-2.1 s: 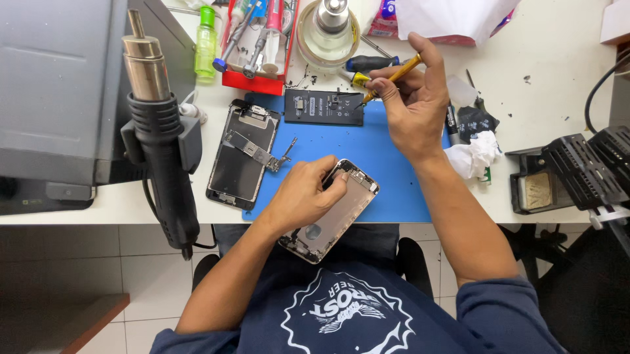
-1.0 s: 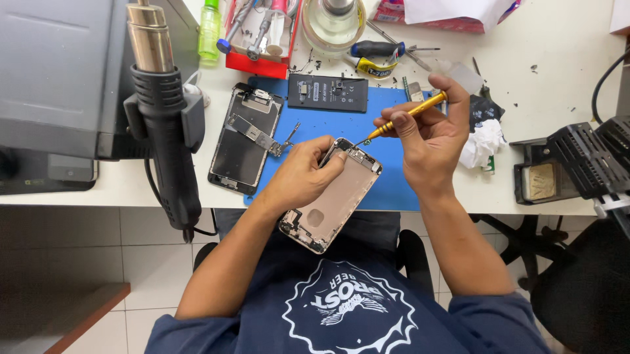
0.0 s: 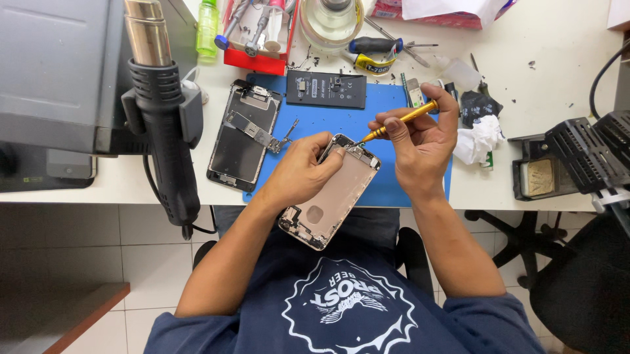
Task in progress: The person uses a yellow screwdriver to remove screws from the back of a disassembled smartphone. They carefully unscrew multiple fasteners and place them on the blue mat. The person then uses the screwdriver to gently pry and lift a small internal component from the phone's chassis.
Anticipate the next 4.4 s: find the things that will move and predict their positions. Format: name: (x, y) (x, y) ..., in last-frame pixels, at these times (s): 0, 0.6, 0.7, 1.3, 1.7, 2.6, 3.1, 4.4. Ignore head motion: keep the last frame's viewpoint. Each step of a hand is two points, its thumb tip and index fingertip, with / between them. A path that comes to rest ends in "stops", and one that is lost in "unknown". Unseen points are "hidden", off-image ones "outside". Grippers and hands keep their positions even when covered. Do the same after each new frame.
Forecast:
yellow precision screwdriver: (397, 123) (399, 125) (399, 125) (396, 128) (395, 131) (363, 156) hidden hidden
left hand: (337, 153)/(335, 163) (335, 154)/(334, 164) (335, 154)/(333, 164) (336, 153)/(333, 165) (338, 153)/(332, 164) (339, 151)/(314, 161) (337, 155)/(316, 165) (339, 158)/(329, 169)
right hand: (391, 119)/(424, 88) (391, 122)/(425, 90) (390, 122)/(426, 89) (387, 124)/(424, 93) (382, 131)/(419, 99) (354, 157)/(364, 158) (381, 154)/(354, 159) (364, 160)/(328, 139)

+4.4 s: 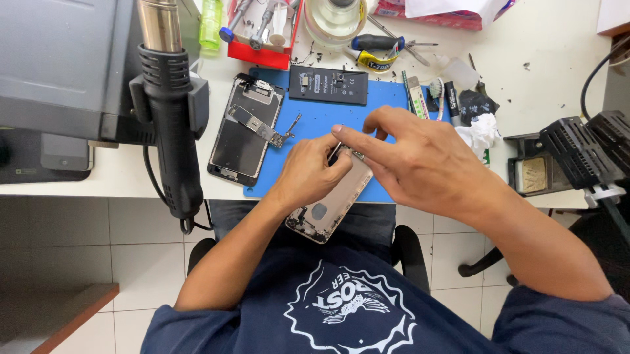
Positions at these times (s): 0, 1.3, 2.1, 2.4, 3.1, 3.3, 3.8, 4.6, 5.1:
yellow precision screwdriver: hidden (416, 120) hidden hidden hidden (404, 142) (403, 126) (392, 116) (379, 134)
left hand: (344, 152)/(333, 163) (345, 151)/(319, 160) (346, 158)/(337, 168) (348, 160)/(337, 170) (344, 160)/(337, 169) (336, 159)/(331, 169) (331, 153)/(327, 165) (331, 160)/(325, 172) (335, 161)/(326, 172)
right hand: (371, 153)/(337, 131) (409, 120)/(412, 92) (400, 149)/(376, 124) (406, 148)/(370, 122) (410, 160)/(385, 133) (409, 152)/(398, 126) (404, 140)/(396, 123) (393, 122)/(382, 107) (380, 139)/(372, 127)

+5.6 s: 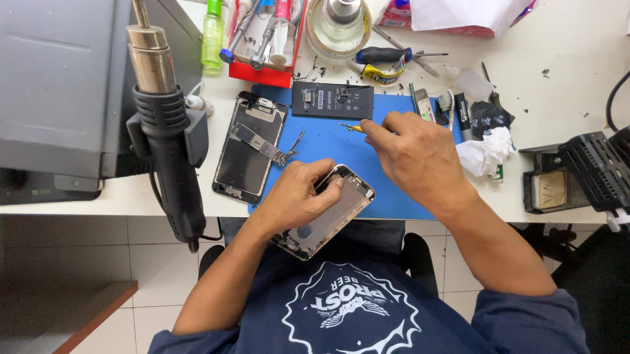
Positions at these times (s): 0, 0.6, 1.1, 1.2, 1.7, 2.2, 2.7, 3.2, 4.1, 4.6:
yellow precision screwdriver: (362, 130) (362, 132) (364, 128) (366, 129) (382, 178) (376, 178) stops
open rose-gold phone chassis: (324, 211) (324, 211) (324, 212) (324, 212) (331, 201) stops
left hand: (339, 181)/(331, 190) (337, 181)/(330, 189) (338, 180)/(329, 190) (338, 178)/(329, 188) (333, 163)/(329, 175) stops
right hand: (371, 132)/(367, 131) (372, 133)/(369, 133) (374, 131)/(371, 130) (379, 134)/(376, 132) (380, 178)/(371, 169) (374, 179)/(368, 169) (369, 179)/(364, 169) (367, 180)/(364, 169) (370, 181)/(366, 171) (374, 181)/(367, 172)

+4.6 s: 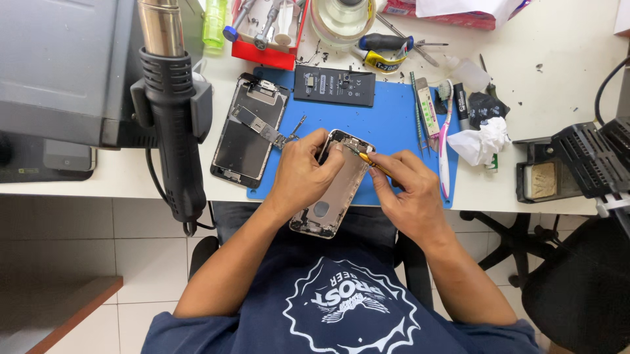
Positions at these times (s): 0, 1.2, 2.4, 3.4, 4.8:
yellow precision screwdriver: (375, 164) (369, 152) (354, 140) (355, 133) (364, 120)
left hand: (335, 146)/(330, 159) (335, 146)/(309, 160) (334, 145)/(310, 160) (328, 151)/(307, 149) (329, 144)/(344, 139)
right hand: (374, 166)/(368, 157) (391, 153)/(379, 167) (358, 144)/(354, 132) (360, 127)/(335, 112) (354, 126)/(333, 109)

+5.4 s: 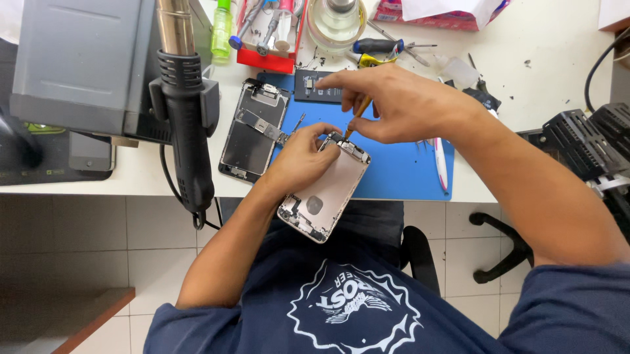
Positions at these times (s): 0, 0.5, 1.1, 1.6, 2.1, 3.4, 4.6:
yellow precision screwdriver: (358, 113) (366, 112) (374, 110) (401, 129) (400, 132) hidden (405, 132)
open rose-gold phone chassis: (324, 188) (323, 189) (325, 188) (328, 184) (344, 184) (342, 181) (348, 172)
left hand: (332, 148)/(342, 137) (333, 151)/(343, 137) (334, 152)/(344, 134) (335, 147)/(343, 129) (347, 142)/(355, 130) (352, 146)/(356, 130) (337, 142)/(344, 129)
right hand: (362, 120)/(318, 89) (353, 123)/(329, 89) (360, 122)/(339, 91) (404, 136)/(400, 121) (403, 141)/(407, 131) (362, 135)/(366, 145) (407, 138)/(407, 131)

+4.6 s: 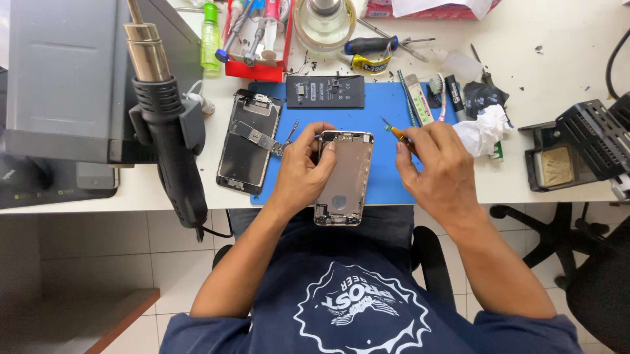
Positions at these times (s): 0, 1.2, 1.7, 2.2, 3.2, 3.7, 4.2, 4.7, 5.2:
yellow precision screwdriver: (401, 136) (364, 156) (364, 156) (366, 153) (364, 153) (363, 153) (363, 153) (359, 150) (356, 141)
right hand: (403, 142)/(403, 134) (367, 156)/(367, 154) (368, 158)/(364, 155) (370, 155)/(363, 153) (367, 155)/(360, 152) (366, 154)/(360, 150) (367, 151)/(358, 150) (362, 155)/(367, 154) (366, 143)/(377, 147)

